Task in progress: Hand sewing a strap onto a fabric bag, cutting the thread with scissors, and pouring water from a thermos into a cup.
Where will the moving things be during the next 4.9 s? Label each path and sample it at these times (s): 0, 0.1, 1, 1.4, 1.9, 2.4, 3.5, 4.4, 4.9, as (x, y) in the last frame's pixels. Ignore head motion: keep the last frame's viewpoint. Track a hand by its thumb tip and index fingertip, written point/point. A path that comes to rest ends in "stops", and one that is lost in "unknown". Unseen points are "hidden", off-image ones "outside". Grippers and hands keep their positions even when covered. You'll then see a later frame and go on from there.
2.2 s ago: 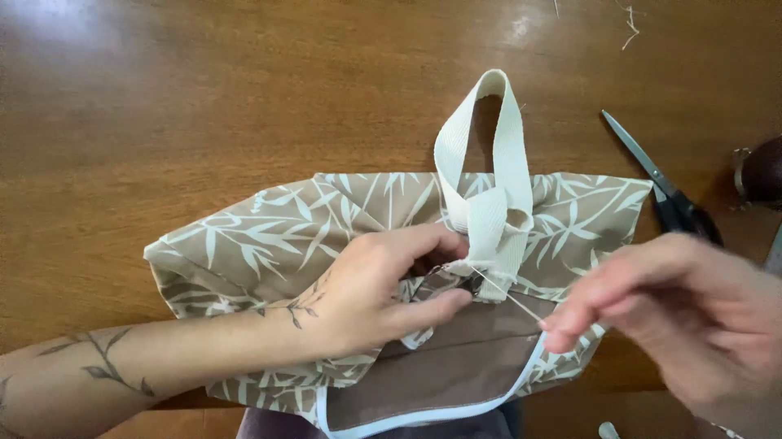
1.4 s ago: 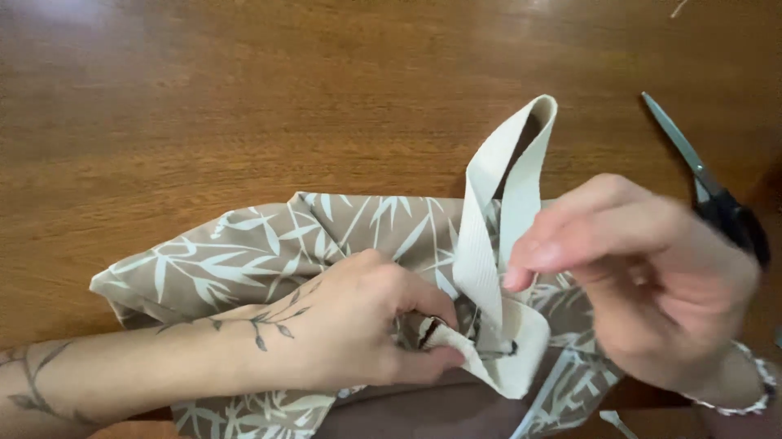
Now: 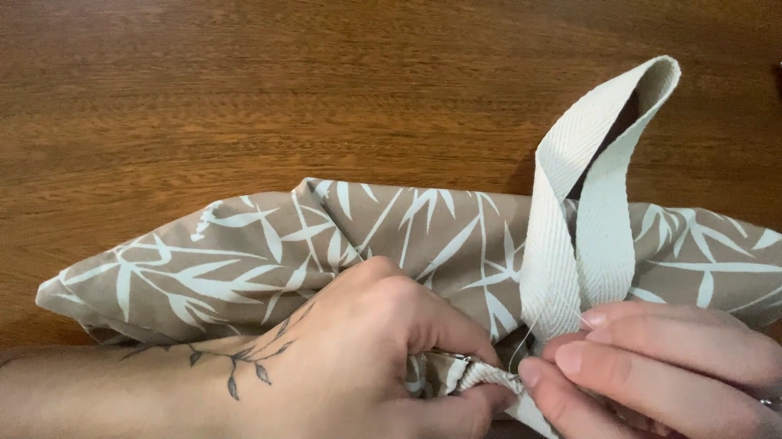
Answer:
leaf-print fabric bag with straps: (422, 287) (422, 287) (424, 289) (450, 292) (451, 307) (461, 368) outside (491, 289) (517, 300)
sewing needle with thread: (519, 377) (517, 376) (506, 370) (489, 359) (528, 381) outside hidden (633, 345) (566, 340)
left hand: (498, 396)/(495, 396) (495, 396)/(498, 392) (497, 387)/(490, 400) (487, 376)/(484, 385) (508, 368)/(436, 398) outside outside (569, 385)/(597, 354) (574, 411)/(590, 361)
right hand: (518, 337)/(555, 362) (524, 339)/(544, 375) (569, 333)/(536, 390) (549, 350)/(510, 378) outside/(497, 434) outside outside (593, 356)/(606, 324) (575, 357)/(573, 339)

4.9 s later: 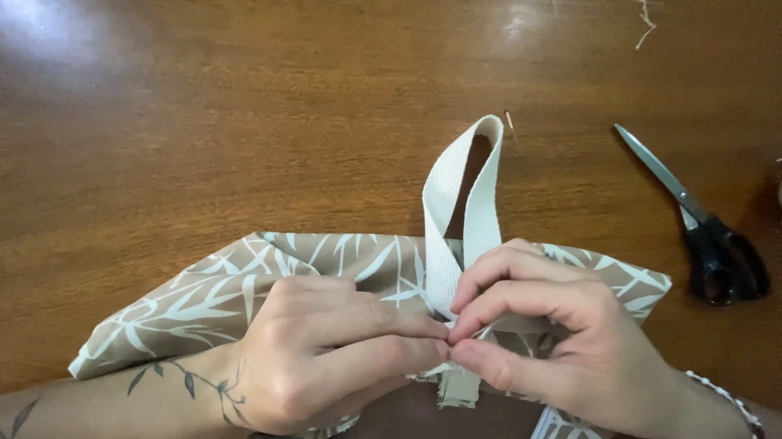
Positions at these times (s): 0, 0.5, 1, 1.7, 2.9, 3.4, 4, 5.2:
leaf-print fabric bag with straps: (385, 311) (388, 328) (386, 332) (374, 305) (383, 298) (376, 305) (366, 326) (355, 332)
sewing needle with thread: (450, 344) (601, 281) (737, 309) (468, 366) (457, 340) (459, 334) (432, 333) (457, 350)
left hand: (414, 373)/(444, 348) (419, 381)/(434, 367) (417, 388)/(440, 369) (406, 379)/(428, 357) (432, 350)/(443, 332) (431, 347)/(447, 331) (425, 323)/(428, 323) (421, 325)/(421, 322)
right hand: (456, 355)/(455, 343) (589, 309)/(576, 299) outside/(753, 305) (453, 377)/(477, 389) (483, 304)/(459, 326) (468, 292)/(459, 327) (452, 341)/(440, 325) (464, 372)/(469, 379)

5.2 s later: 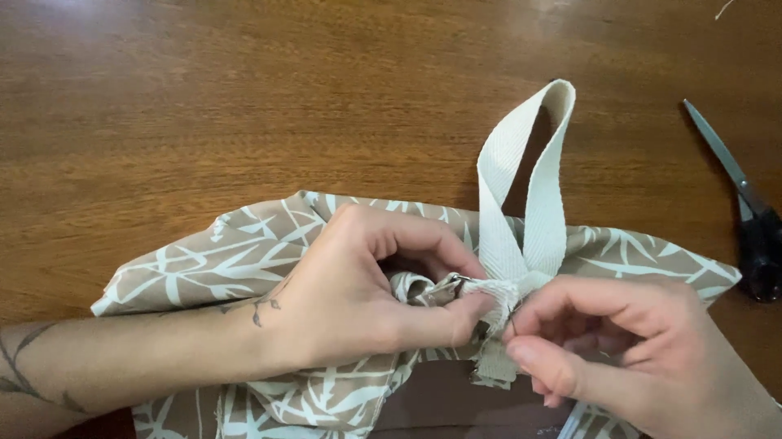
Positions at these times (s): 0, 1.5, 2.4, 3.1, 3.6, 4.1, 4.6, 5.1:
leaf-print fabric bag with straps: (409, 305) (433, 303) (405, 290) (424, 303) (423, 298) (424, 289) stops
sewing needle with thread: (505, 332) (501, 339) (533, 370) (725, 408) (598, 387) (529, 390) (514, 389) (510, 387)
left hand: (487, 304)/(484, 300) (491, 347)/(497, 318) (490, 353)/(463, 350) (502, 406)/(496, 380) (468, 381)/(483, 388) (463, 367)/(459, 380) (455, 366)/(478, 376) (461, 357)/(472, 372)
right hand: (513, 355)/(515, 362) (502, 359)/(519, 355) (515, 411)/(543, 371) outside/(756, 416) (675, 431)/(652, 404) (526, 397)/(524, 395) (522, 384)/(518, 388) (513, 385)/(516, 384)

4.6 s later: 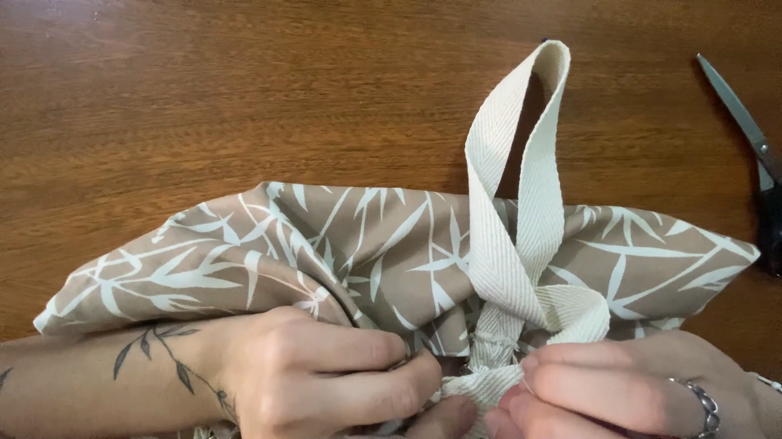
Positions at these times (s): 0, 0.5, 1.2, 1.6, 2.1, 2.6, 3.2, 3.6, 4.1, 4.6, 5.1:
leaf-print fabric bag with straps: (403, 293) (402, 290) (401, 292) (407, 293) (395, 301) (389, 306) (391, 307) (384, 309) (382, 307) (380, 307) (368, 299)
sewing needle with thread: (507, 398) (502, 397) (501, 396) (487, 353) (488, 331) (492, 337) (651, 426) (531, 420) (500, 347) (496, 339) (508, 412)
left hand: (435, 382)/(461, 393) (442, 370)/(454, 387) (450, 379)/(459, 388) (465, 374)/(472, 355) (466, 363)/(481, 354) (467, 328)/(460, 340) (462, 319)/(450, 328) (463, 325)/(447, 319) (463, 330)/(454, 324) (462, 339)/(452, 327) (439, 351)/(418, 387)
right hand: (516, 391)/(511, 397) (506, 394)/(509, 394) (508, 390)/(506, 392) (527, 375)/(499, 346) (509, 312)/(494, 306) (525, 363)/(514, 319) (710, 426)/(685, 399) (547, 426)/(553, 381) (495, 378)/(502, 372) (496, 367)/(502, 371) (491, 410)/(512, 387)

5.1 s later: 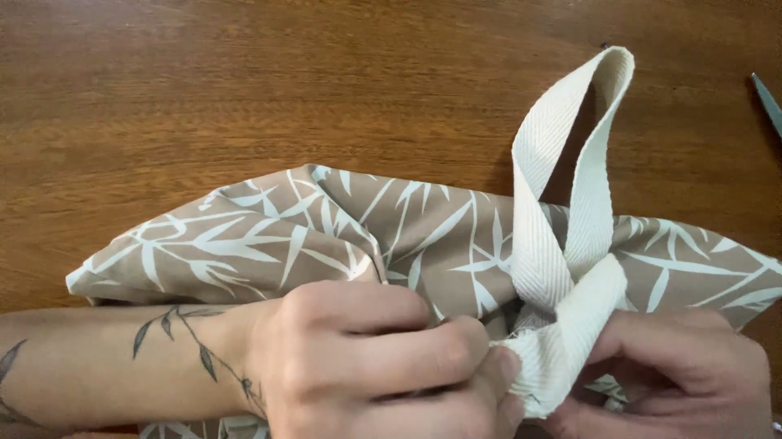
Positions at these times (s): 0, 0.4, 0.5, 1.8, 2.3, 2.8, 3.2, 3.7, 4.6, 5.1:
leaf-print fabric bag with straps: (428, 287) (423, 290) (422, 295) (444, 288) (445, 288) (449, 281) (450, 283) (438, 287) (435, 290) (431, 291)
sewing needle with thread: (544, 412) (533, 413) (532, 418) (549, 399) (538, 391) (532, 388) (535, 348) (542, 334) (542, 364) hidden
left hand: (506, 343)/(475, 378) (496, 380)/(463, 401) (476, 383)/(443, 412) (486, 369)/(486, 388) (493, 390)/(493, 390) (507, 387)/(487, 383) (521, 369)/(531, 347) (519, 361)/(536, 352) (523, 335)/(531, 331) (520, 309)/(516, 309)
right hand: (528, 408)/(548, 388) (605, 429)/(668, 409) outside/(621, 407) (544, 396)/(551, 408) (541, 369)/(550, 399) (544, 396)/(548, 392) (602, 340)/(549, 330) (578, 296)/(543, 312) (575, 295)/(549, 308) unknown

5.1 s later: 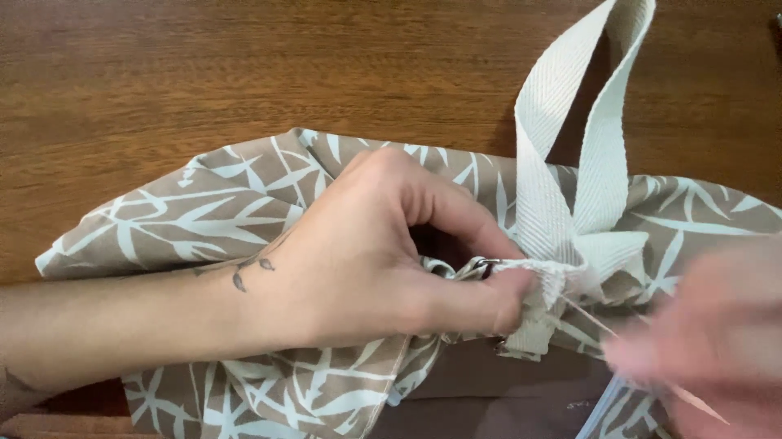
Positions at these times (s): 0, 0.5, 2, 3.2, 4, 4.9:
leaf-print fabric bag with straps: (428, 274) (417, 274) (435, 280) (437, 276) (450, 272) (458, 265)
sewing needle with thread: hidden hidden (532, 304) (555, 417) (522, 345) hidden
left hand: (525, 294)/(520, 292) (530, 261)/(513, 285) (529, 307)/(527, 292) (526, 380)/(446, 408) (526, 409)/(433, 391) (513, 384)/(487, 362)

